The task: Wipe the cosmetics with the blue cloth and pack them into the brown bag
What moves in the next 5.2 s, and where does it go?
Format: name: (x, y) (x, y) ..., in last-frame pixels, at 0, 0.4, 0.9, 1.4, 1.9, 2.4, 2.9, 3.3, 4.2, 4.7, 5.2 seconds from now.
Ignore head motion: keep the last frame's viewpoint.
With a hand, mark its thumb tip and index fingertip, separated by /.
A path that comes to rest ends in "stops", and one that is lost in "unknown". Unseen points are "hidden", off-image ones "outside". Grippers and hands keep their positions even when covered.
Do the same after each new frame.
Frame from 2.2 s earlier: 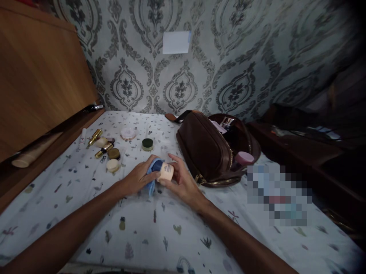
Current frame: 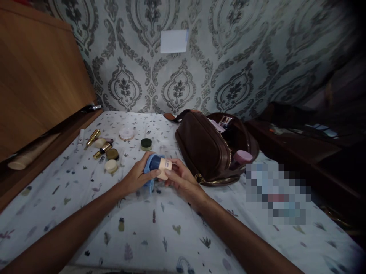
blue cloth: (149, 174) (149, 174) (144, 179) (139, 170) stops
cream jar with navy lid: (161, 167) (163, 173) (162, 165) (173, 157) (177, 133) (211, 96) (212, 108) (212, 116) (205, 119) stops
brown leather cosmetic bag: (215, 148) (215, 148) (215, 148) (215, 148) (225, 150) (205, 157) (203, 159) (204, 159) (208, 159) (215, 158) (218, 156)
left hand: (161, 169)/(158, 159) (166, 183)/(163, 160) (158, 169)/(156, 166) (152, 164)/(155, 147) (182, 126)/(174, 120) (222, 93)/(207, 89) (222, 105)/(211, 103) (219, 118)/(217, 115) (218, 110)/(208, 115) (200, 122)/(217, 120) (196, 124)/(206, 122)
right hand: (165, 170)/(166, 164) (169, 160)/(160, 179) (179, 159)/(170, 162) (192, 155)/(179, 155) (243, 114)/(227, 110) (217, 121)/(205, 123) (222, 124)/(218, 125) (225, 125)/(220, 126) (224, 124)/(216, 127) (226, 118)/(215, 121) (229, 118)/(216, 123)

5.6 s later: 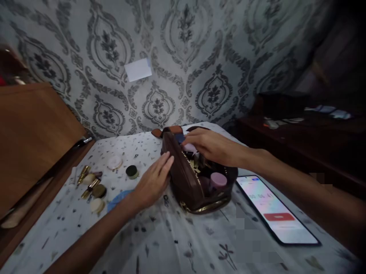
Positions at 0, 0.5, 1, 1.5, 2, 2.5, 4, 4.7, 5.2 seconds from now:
blue cloth: (118, 200) (132, 198) (110, 211) (117, 201) (118, 204) (117, 204) (124, 208) (125, 204) (121, 196)
white cosmetic tube: (73, 176) (73, 176) (73, 176) (73, 176) (73, 176) (73, 176) (138, 186) (140, 187) (142, 189)
left hand: (166, 174)/(173, 156) (133, 201)/(130, 183) (87, 187)/(90, 182) (89, 191)/(94, 186) (91, 176)/(89, 171) (86, 174)/(88, 169) (127, 197)/(131, 187) (128, 208)/(129, 184) (122, 204)/(125, 189)
right hand: (193, 145)/(182, 149) (165, 180)/(153, 185) (120, 223)/(109, 226) (130, 214)/(120, 203) (132, 212)/(121, 206) (132, 213)/(122, 206) (142, 194)/(140, 180) (140, 196)/(140, 193) (136, 198)/(138, 198)

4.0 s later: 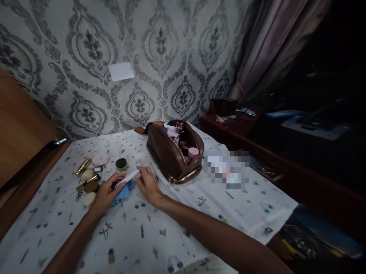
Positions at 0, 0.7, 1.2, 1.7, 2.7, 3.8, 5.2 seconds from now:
blue cloth: (122, 193) (122, 191) (120, 182) (124, 191) (121, 190) (121, 190) (117, 196)
white cosmetic tube: (129, 178) (131, 178) (133, 179) (135, 186) (126, 183) (135, 178) (132, 192)
left hand: (125, 182)/(126, 175) (126, 194)/(123, 174) (122, 187)/(122, 177) (129, 193)/(128, 190) (129, 191)/(124, 186) (129, 188)/(124, 193) (118, 180)/(117, 189)
right hand: (137, 180)/(134, 168) (135, 182)/(135, 179) (133, 183)/(134, 183) (125, 190)/(130, 190) (129, 185)/(130, 183) (128, 182)/(131, 182) (122, 202)/(126, 196)

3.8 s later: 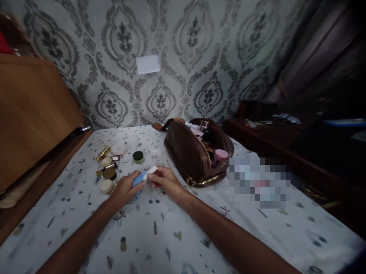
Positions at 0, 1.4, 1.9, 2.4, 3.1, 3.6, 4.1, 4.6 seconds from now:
blue cloth: (138, 181) (134, 186) (138, 180) (159, 173) (206, 165) (201, 161) stops
white cosmetic tube: (150, 172) (146, 186) (146, 175) (170, 154) (241, 152) (218, 140) (215, 144) (215, 144)
left hand: (146, 181)/(140, 184) (136, 171)/(135, 180) (140, 161)/(139, 162) (165, 154)/(160, 156) (204, 154)/(209, 147) (200, 159)/(207, 146) stops
right hand: (147, 174)/(149, 175) (139, 193)/(142, 188) (143, 181)/(143, 175) (163, 157)/(167, 157) (247, 154)/(248, 139) (221, 136)/(212, 131) (216, 140)/(210, 142) (217, 141)/(208, 142)

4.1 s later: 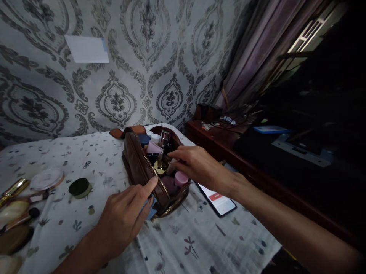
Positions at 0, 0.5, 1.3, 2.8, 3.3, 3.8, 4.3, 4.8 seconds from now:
blue cloth: (150, 208) (151, 207) (142, 209) (150, 205) (135, 215) (8, 201) outside outside
white cosmetic tube: (172, 164) (172, 164) (177, 160) (154, 166) hidden hidden hidden hidden
lip gloss with silver cap: (36, 199) (36, 199) (36, 199) (36, 199) (36, 199) (36, 199) (36, 199) (41, 193)
left hand: (151, 199)/(160, 178) (151, 199)/(160, 178) (140, 205)/(152, 183) (145, 203)/(157, 178) (134, 216)/(144, 194) (5, 188)/(10, 185) (6, 196)/(5, 197) (33, 197)/(36, 197)
right hand: (173, 160)/(167, 161) (174, 160)/(165, 161) (183, 156)/(179, 157) unknown

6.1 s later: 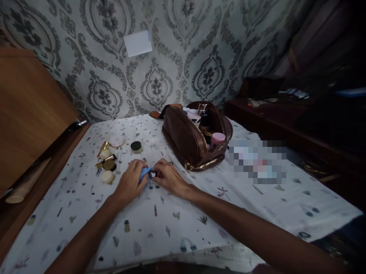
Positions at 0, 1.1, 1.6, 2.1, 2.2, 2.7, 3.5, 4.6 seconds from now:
blue cloth: (144, 173) (143, 194) (143, 178) (139, 179) (135, 187) (134, 182) (142, 179) (130, 204)
lip gloss with silver cap: (152, 174) (146, 172) (154, 175) (150, 176) (150, 176) (148, 176) (150, 178) (144, 175)
left hand: (146, 171)/(147, 168) (136, 199)/(149, 186) (142, 178)/(151, 171) (139, 180)/(145, 175) (137, 180)/(141, 174) (133, 179)/(137, 175) (141, 185)/(147, 179) (130, 181)/(132, 178)
right hand: (155, 177)/(152, 175) (154, 178)/(150, 172) (154, 179)/(150, 175) (154, 179)/(150, 177) (154, 179)/(150, 177) (152, 179)/(151, 176) (153, 181)/(149, 178) (147, 180)/(148, 173)

